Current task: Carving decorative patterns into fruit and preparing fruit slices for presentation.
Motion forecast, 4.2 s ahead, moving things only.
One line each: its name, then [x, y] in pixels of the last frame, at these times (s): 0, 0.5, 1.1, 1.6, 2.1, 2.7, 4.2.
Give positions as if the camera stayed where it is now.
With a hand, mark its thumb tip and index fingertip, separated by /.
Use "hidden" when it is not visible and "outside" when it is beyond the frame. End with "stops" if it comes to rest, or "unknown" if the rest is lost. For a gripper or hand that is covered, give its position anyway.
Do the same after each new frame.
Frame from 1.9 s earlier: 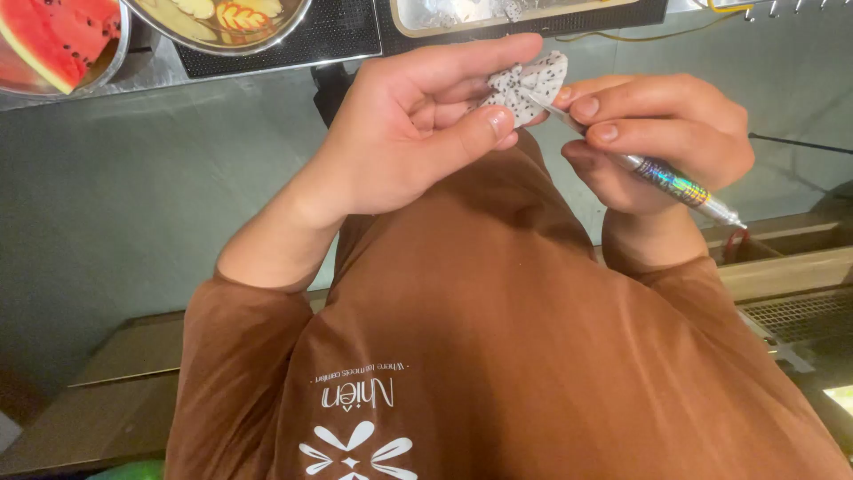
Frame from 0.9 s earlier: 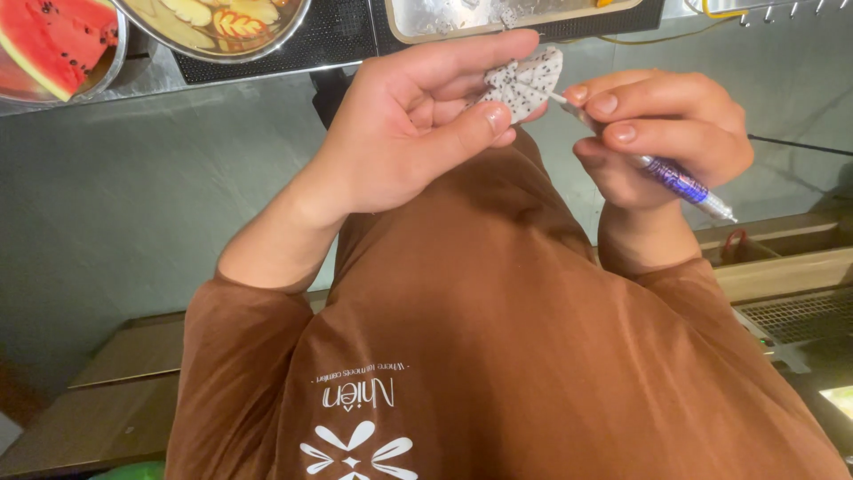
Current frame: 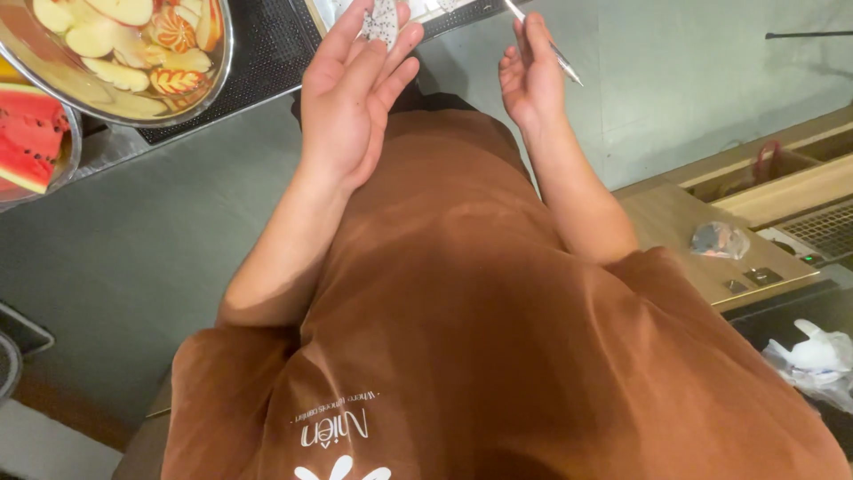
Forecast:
white dragon fruit slice: [382, 21] [442, 20] [441, 41] [446, 44] [444, 46] [445, 47] [472, 15]
carving knife with iridescent handle: [541, 37] [583, 107] [555, 117] [556, 123] [542, 137] [546, 139] [627, 25]
left hand: [373, 46]/outside [432, 66]/outside [423, 96]/[413, 14] [425, 93]/[424, 16] [424, 96]/[423, 19] [423, 98]/[418, 21] [479, 62]/outside
right hand: [535, 20]/[531, 12] [528, 84]/[551, 56] [489, 105]/[513, 75] [493, 117]/[522, 81] [475, 113]/[508, 98] [475, 105]/[508, 99] [614, 4]/outside

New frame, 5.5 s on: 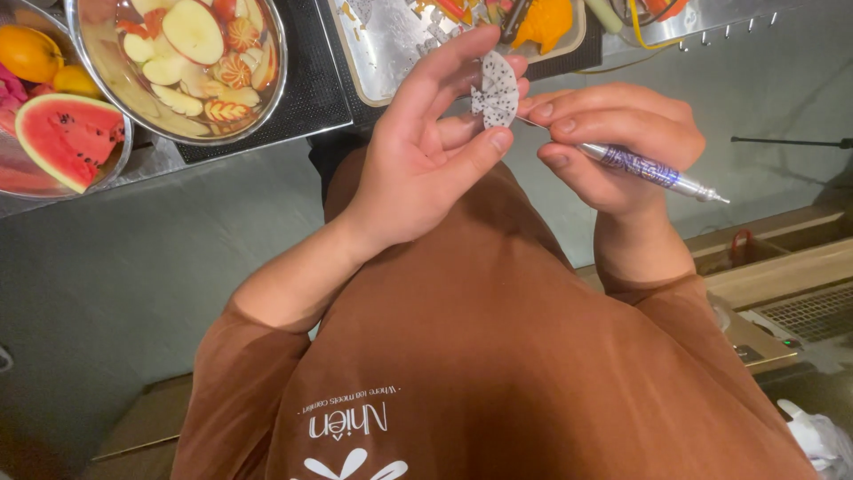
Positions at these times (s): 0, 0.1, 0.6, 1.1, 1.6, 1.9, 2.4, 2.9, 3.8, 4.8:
white dragon fruit slice: [497, 91] [497, 90] [494, 96] [494, 96] [491, 100] [493, 101] [459, 86] [447, 98] [499, 116] [481, 114]
carving knife with iridescent handle: [618, 157] [618, 157] [606, 160] [593, 182] [582, 179] [588, 180] [627, 102] [551, 105] [624, 175] [581, 180]
left hand: [500, 138]/[480, 46] [501, 140]/[480, 44] [496, 141]/[480, 47] [496, 141]/[479, 51] [494, 145]/[474, 59] [495, 144]/[479, 59] [473, 122]/[438, 47] [458, 123]/[437, 66] [488, 143]/[483, 60] [477, 145]/[471, 63]
right hand: [538, 143]/[559, 124] [536, 146]/[561, 128] [523, 146]/[548, 129] [523, 166]/[551, 147] [510, 157]/[539, 143] [515, 152]/[545, 142] [618, 93]/[618, 74] [540, 83]/[534, 84] [573, 166]/[582, 147] [522, 166]/[542, 145]

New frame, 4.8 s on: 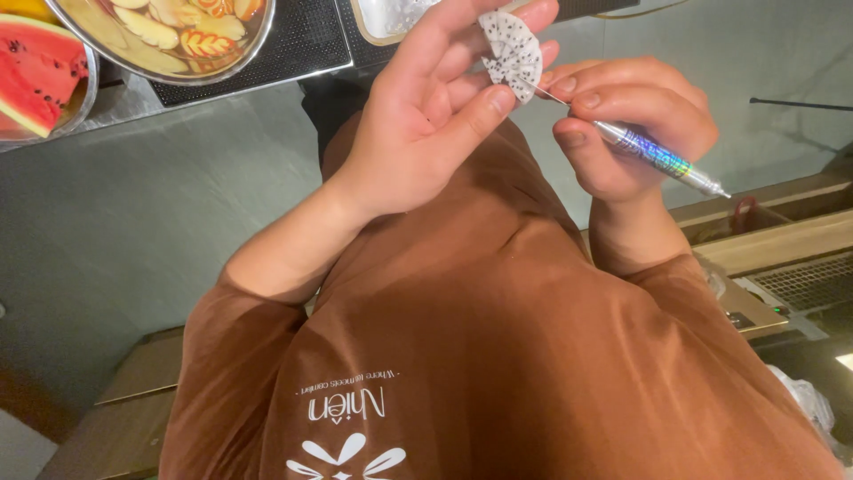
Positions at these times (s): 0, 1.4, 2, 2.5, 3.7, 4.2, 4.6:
white dragon fruit slice: [513, 55] [510, 55] [512, 50] [481, 33] [499, 41] [498, 81] [503, 99]
carving knife with iridescent handle: [626, 139] [611, 153] [628, 149] [631, 53] [650, 62] [620, 94] [605, 106]
left hand: [505, 94]/outside [499, 95]/outside [500, 88]/outside [472, 61]/outside [499, 75]/[489, 3] [476, 95]/[496, 50] [477, 107]/[504, 68]
right hand: [558, 120]/[583, 96] [539, 127]/[577, 111] [568, 130]/[605, 113] [621, 25]/[611, 21] [642, 49]/[639, 33] [588, 111]/[594, 79] [580, 126]/[590, 93]

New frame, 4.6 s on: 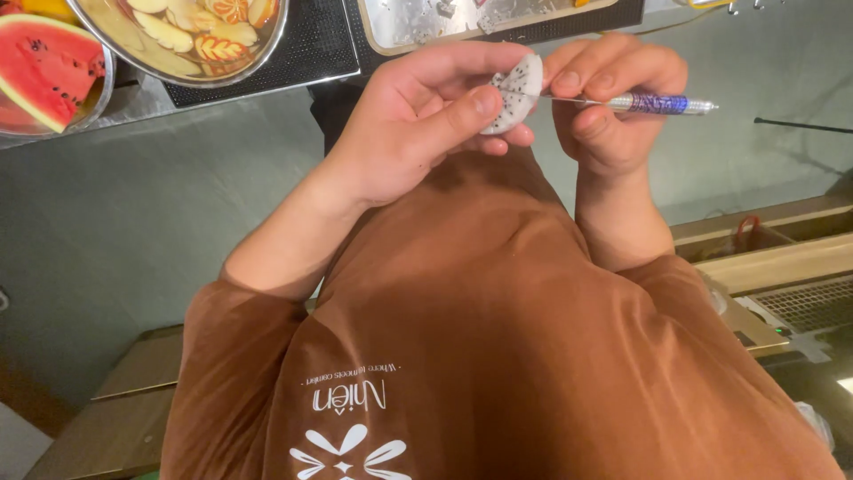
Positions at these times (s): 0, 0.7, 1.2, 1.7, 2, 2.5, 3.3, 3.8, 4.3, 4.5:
white dragon fruit slice: [516, 93] [526, 93] [525, 97] [525, 100] [526, 105] [523, 110] [520, 118] stops
carving knife with iridescent handle: [616, 103] [616, 103] [618, 125] [616, 122] [621, 126] [631, 109] [611, 111] [612, 120] stops
left hand: [490, 99]/[518, 63] [492, 92]/[528, 63] [491, 97]/[526, 68] [490, 98]/[527, 72] [490, 103]/[528, 78] [495, 103]/[528, 87] [489, 112]/[527, 97] stops
right hand: [591, 121]/[601, 90] [592, 120]/[605, 89] [586, 143]/[608, 113] [574, 142]/[599, 114] [579, 145]/[605, 117] [609, 123]/[619, 89] [592, 129]/[598, 101] [584, 143]/[603, 109] [581, 140]/[602, 111] [584, 143]/[610, 116]

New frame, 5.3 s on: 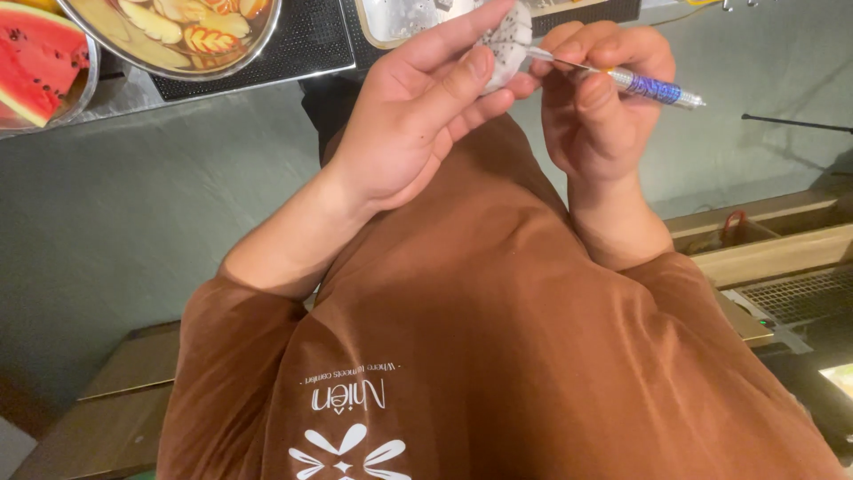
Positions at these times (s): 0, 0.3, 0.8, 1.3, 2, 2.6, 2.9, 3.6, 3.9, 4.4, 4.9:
white dragon fruit slice: [508, 44] [481, 39] [478, 44] [504, 49] [508, 54] [512, 57] [515, 60] [518, 68] [518, 68] [499, 49] [504, 55]
carving knife with iridescent handle: [616, 76] [608, 69] [591, 36] [599, 69] [598, 78] [611, 98] [601, 103] [601, 105] [607, 107] [612, 87] [605, 93]
left hand: [475, 60]/[502, 16] [453, 34]/[479, 8] [463, 58]/[472, 15] [473, 60]/[493, 23] [473, 62]/[503, 28] [478, 63]/[512, 29] [478, 65]/[513, 30] [481, 74]/[513, 48] [482, 75]/[514, 48] [469, 58]/[476, 9] [471, 64]/[482, 15]
right hand: [596, 91]/[599, 60] [584, 77]/[597, 48] [576, 28]/[569, 12] [572, 73]/[578, 48] [573, 85]/[579, 60] [575, 109]/[591, 82] [554, 112]/[581, 87] [557, 113]/[583, 91] [566, 121]/[594, 94] [583, 97]/[593, 66] [567, 105]/[579, 78]

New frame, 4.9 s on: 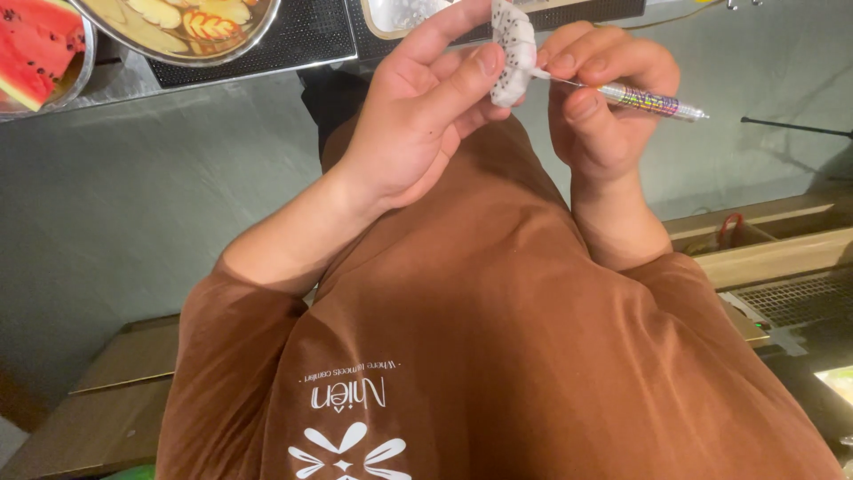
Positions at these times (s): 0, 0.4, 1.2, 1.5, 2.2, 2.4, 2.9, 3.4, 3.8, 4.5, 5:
white dragon fruit slice: [513, 52] [517, 57] [524, 60] [524, 64] [511, 59] [510, 56] [513, 65] [513, 66] [513, 68] [520, 83] [508, 71]
carving knife with iridescent handle: [616, 92] [607, 91] [612, 115] [610, 115] [633, 104] [625, 103] [614, 99] [619, 96] [616, 110] [617, 112] [627, 92]
left hand: [480, 61]/[491, 11] [483, 61]/[504, 16] [491, 63]/[515, 16] [491, 67]/[515, 20] [481, 58]/[488, 26] [482, 56]/[490, 21] [484, 58]/[509, 20] [484, 58]/[516, 24] [483, 60]/[513, 22] [492, 73]/[527, 31] [481, 67]/[513, 26]
right hand: [576, 103]/[589, 76] [570, 103]/[582, 77] [569, 129]/[594, 103] [564, 127]/[591, 102] [600, 116]/[614, 87] [591, 111]/[604, 83] [577, 111]/[589, 84] [599, 109]/[602, 79] [577, 127]/[594, 96] [579, 130]/[596, 102] [603, 107]/[611, 73]

